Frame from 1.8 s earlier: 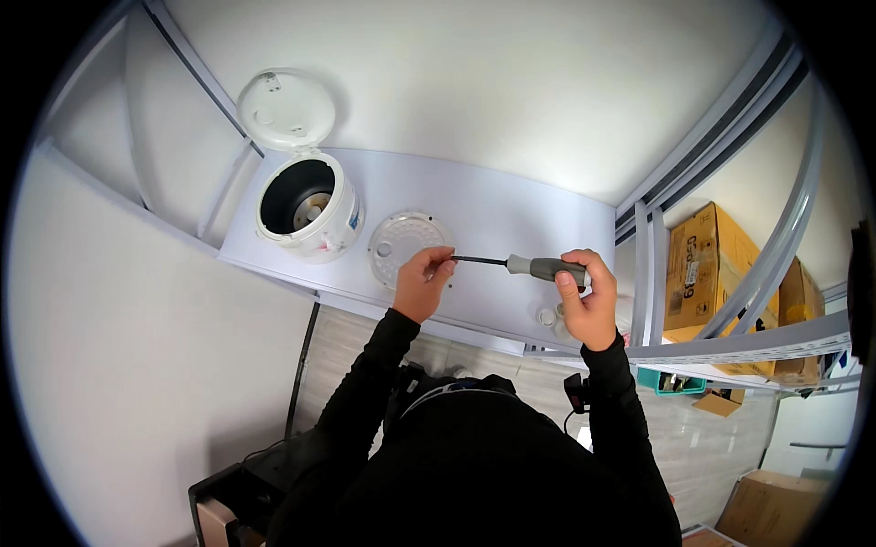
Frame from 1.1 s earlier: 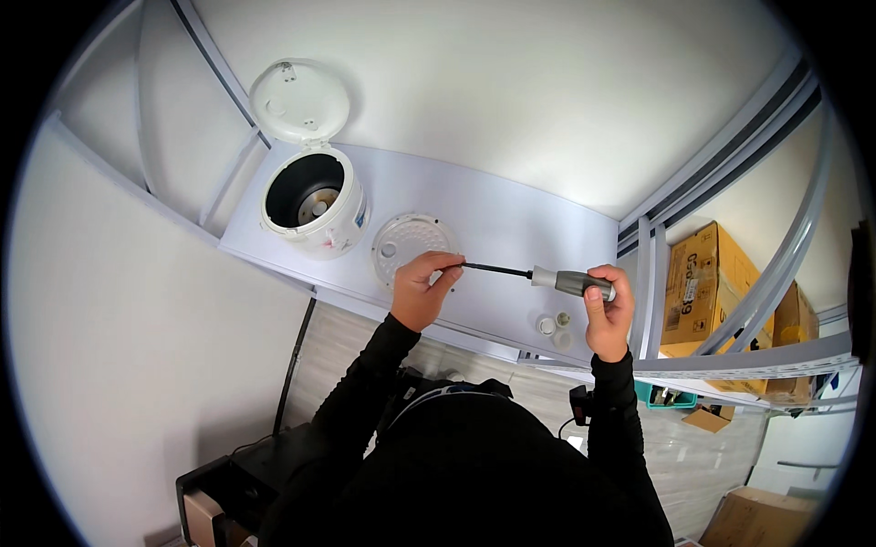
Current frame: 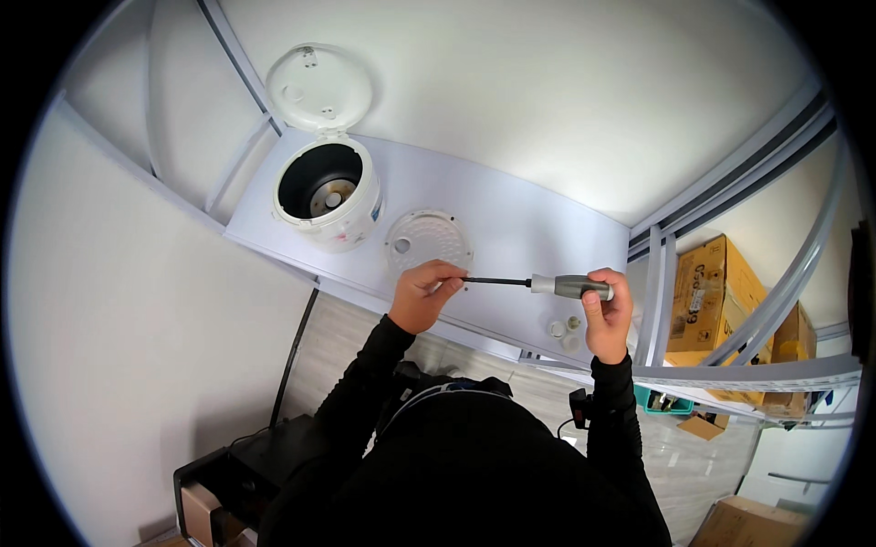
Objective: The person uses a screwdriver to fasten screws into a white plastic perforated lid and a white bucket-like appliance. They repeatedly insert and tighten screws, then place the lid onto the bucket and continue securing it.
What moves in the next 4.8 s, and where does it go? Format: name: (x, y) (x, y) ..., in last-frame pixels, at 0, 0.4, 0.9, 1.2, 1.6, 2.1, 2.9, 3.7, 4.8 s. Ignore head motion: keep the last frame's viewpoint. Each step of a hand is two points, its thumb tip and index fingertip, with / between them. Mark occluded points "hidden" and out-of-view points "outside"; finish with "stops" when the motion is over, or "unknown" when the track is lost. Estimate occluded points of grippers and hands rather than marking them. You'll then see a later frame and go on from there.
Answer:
gray-handled screwdriver: (545, 284) (528, 282) (491, 285) (460, 281) (424, 271) (409, 270) (406, 265) (395, 266) (387, 262)
left hand: (457, 283)/(462, 275) (442, 280)/(447, 272) (414, 283)/(419, 274) (411, 289)/(414, 268) (408, 290)/(415, 274) (411, 290)/(416, 281) stops
right hand: (585, 291)/(590, 276) (564, 293)/(571, 277) (529, 281)/(527, 277) (496, 276)/(501, 273) (432, 272)/(446, 265) (415, 273)/(429, 266) (399, 267)/(428, 263) (400, 268)/(416, 244) (387, 260)/(399, 248)

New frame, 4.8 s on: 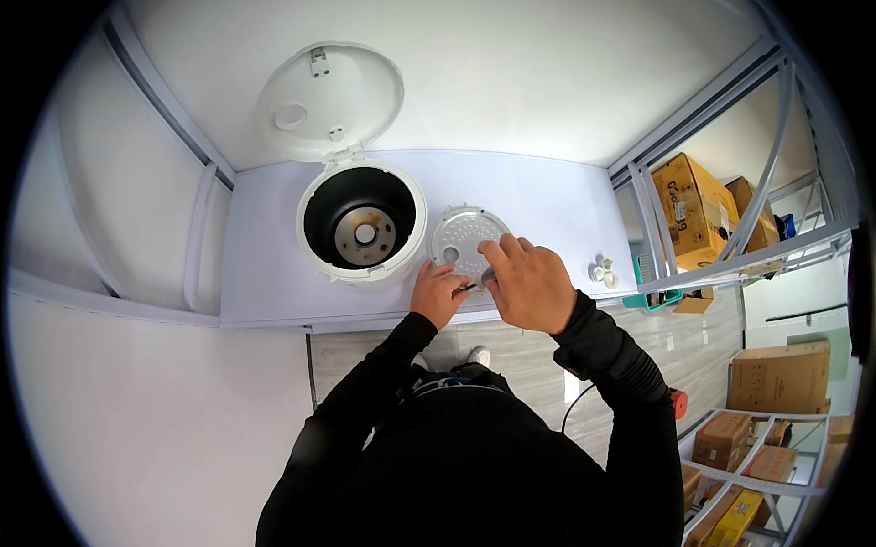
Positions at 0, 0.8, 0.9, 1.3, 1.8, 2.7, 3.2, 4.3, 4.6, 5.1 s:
gray-handled screwdriver: (487, 278) (521, 259) (545, 251) (597, 255) (614, 250) (623, 233) (618, 234) (486, 201) (473, 201) (472, 199)
tiny dark screw: hidden (522, 272) (522, 272) (522, 272) (535, 259) (562, 234) (557, 235) hidden hidden hidden
left hand: (466, 294)/(467, 282) (466, 295)/(466, 283) (470, 293)/(470, 281) (510, 278)/(509, 270) (509, 271)/(505, 270) (542, 237)/(541, 231) (539, 237)/(537, 229) (468, 274)/(457, 242) (471, 278)/(458, 244) (472, 280)/(459, 245)
right hand: (483, 276)/(498, 259) (533, 261)/(544, 247) (560, 252)/(572, 240) (615, 258)/(623, 252) (628, 252)/(631, 240) (646, 236)/(647, 226) (640, 236)/(638, 225) (496, 204)/(504, 185) (482, 202)/(491, 186) (477, 203)/(483, 187)

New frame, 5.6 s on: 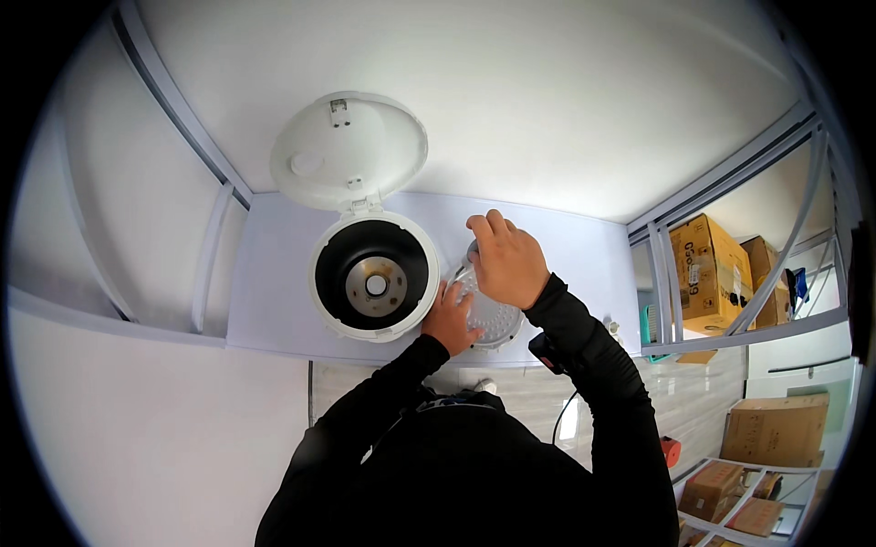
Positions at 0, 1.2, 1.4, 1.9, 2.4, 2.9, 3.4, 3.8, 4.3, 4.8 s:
gray-handled screwdriver: (474, 252) (470, 258) (469, 258) (471, 251) (471, 253) (468, 260) (471, 251) (512, 244) (617, 303) (622, 340)
left hand: (478, 332)/(469, 295) (477, 332)/(471, 296) (475, 332)/(469, 295) (476, 332)/(471, 295) (477, 332)/(471, 296) (476, 331)/(470, 296) (477, 331)/(470, 294) (475, 331)/(470, 295) (544, 325)/(546, 299) (585, 349)/(590, 322)
right hand: (470, 256)/(479, 234) (463, 250)/(479, 230) (473, 253)/(482, 231) (465, 253)/(480, 235) (460, 251)/(481, 237) (458, 251)/(478, 237) (470, 256)/(482, 241) (533, 239)/(539, 236) (608, 339)/(611, 308) (620, 356)/(626, 341)

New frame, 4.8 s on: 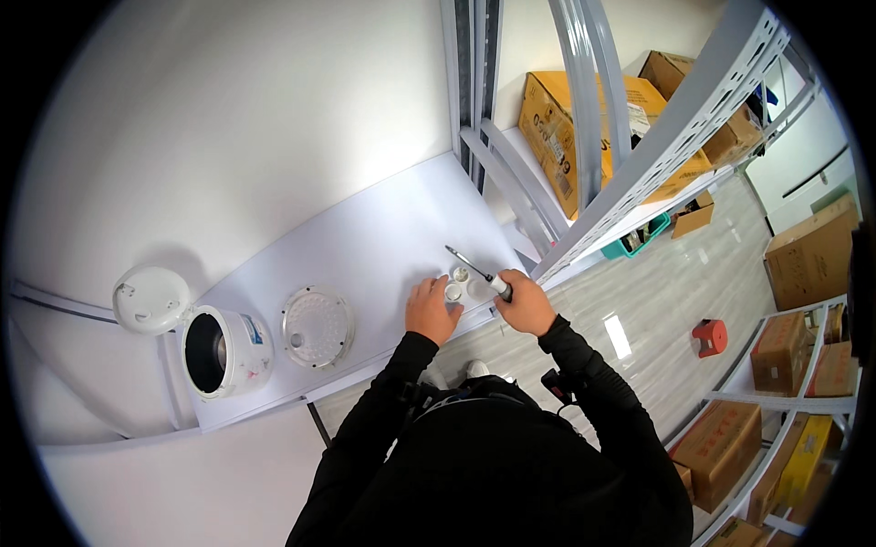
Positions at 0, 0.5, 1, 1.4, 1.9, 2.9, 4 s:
gray-handled screwdriver: (490, 280) (477, 278) (466, 264) (448, 264) (435, 257) (428, 254) (440, 249)
white plastic valve cap: (453, 291) (454, 291) (454, 291) (430, 284) (418, 275) stops
small off-white valve insert: (460, 273) (460, 273) (460, 274) (449, 272) (433, 268) stops
left hand: (459, 309)/(446, 279) (464, 290)/(451, 265) (456, 304)/(448, 281) (436, 290)/(423, 272) (420, 285)/(411, 258) (427, 286)/(414, 257) (432, 292)/(419, 258)
right hand: (497, 299)/(497, 278) (481, 295)/(480, 272) (475, 279)/(471, 263) (461, 278)/(459, 263) (444, 277)/(439, 256) (438, 282)/(436, 259) (443, 279)/(443, 253)

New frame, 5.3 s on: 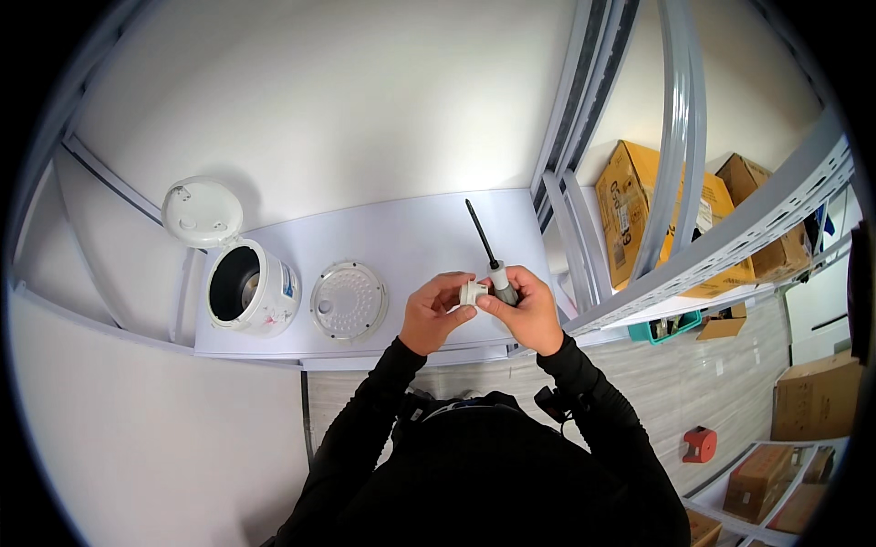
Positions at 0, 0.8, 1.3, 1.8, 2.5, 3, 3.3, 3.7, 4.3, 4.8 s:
gray-handled screwdriver: (495, 267) (508, 304) (444, 306) (240, 322) (248, 320) (275, 309) (257, 291) (222, 307) (197, 286) (198, 297)
white rice cooker with hinged lid: (250, 284) (250, 284) (250, 284) (255, 276) (266, 278) (258, 285) (240, 289) (232, 291) stops
white plastic valve cap: (468, 293) (442, 301) (375, 330) (244, 390) (230, 389) (235, 357) (213, 346) (178, 327) (178, 290) (187, 288)
translucent silicone sealing ring: hidden (507, 321) hidden hidden hidden hidden hidden (221, 318) (195, 297) (195, 302)
left hand: (470, 310)/(468, 277) (444, 304)/(442, 287) (373, 335)/(372, 319) (241, 394)/(240, 380) (222, 388)/(224, 376) (227, 357)/(229, 346) (209, 347)/(208, 338) (177, 334)/(172, 321) (179, 301)/(175, 278) (191, 303)/(185, 276)
right hand: (480, 300)/(487, 281) (501, 327)/(517, 311) (434, 335)/(447, 314) (244, 351)/(254, 332) (258, 347)/(257, 330) (283, 337)/(279, 319) (261, 321)/(252, 300) (224, 332)/(217, 306) (192, 311)/(195, 289) (191, 316)/(196, 290)

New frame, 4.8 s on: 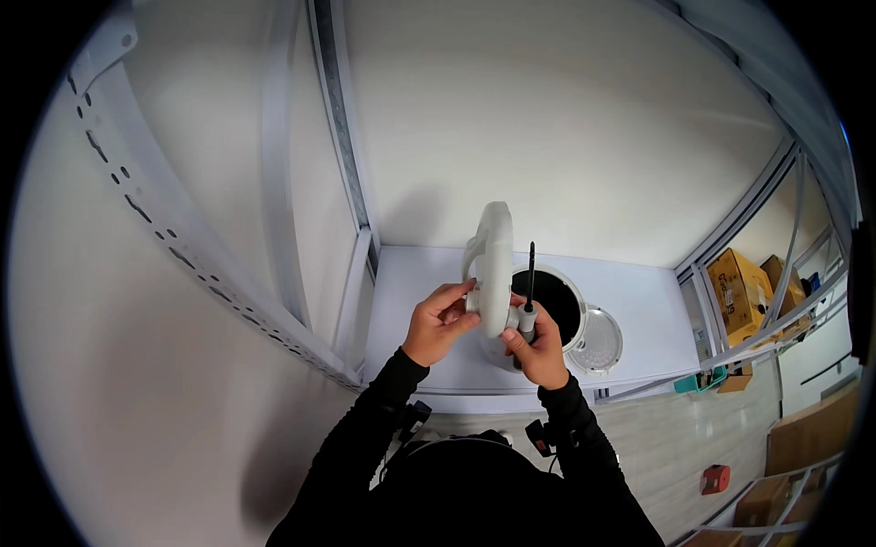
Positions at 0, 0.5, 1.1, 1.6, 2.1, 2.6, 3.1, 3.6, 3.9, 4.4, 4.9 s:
gray-handled screwdriver: (528, 312) (525, 308) (519, 301) (513, 299) (510, 297) (519, 291) (498, 290) (495, 290) (493, 295) (483, 295) (481, 299)
translucent silicone sealing ring: (513, 317) (511, 318) (504, 310) (498, 311) (492, 312) (496, 303) (482, 301) (478, 301) (477, 301) (467, 301) (465, 302)
left hand: (472, 318)/(471, 279) (473, 315)/(476, 282) (468, 304)/(472, 286) (459, 301)/(467, 286) (494, 335)/(461, 278) (486, 333)/(453, 283) (482, 334)/(455, 288) (487, 323)/(458, 292) (476, 316)/(452, 294) (468, 312)/(449, 294) (465, 308)/(447, 294)
right hand: (502, 334)/(506, 302) (503, 330)/(501, 303) (497, 329)/(500, 299) (493, 330)/(496, 299) (489, 332)/(493, 302) (495, 320)/(502, 290) (479, 322)/(485, 293) (479, 321)/(481, 292) (483, 320)/(479, 294) (475, 319)/(474, 292) (469, 325)/(469, 289)

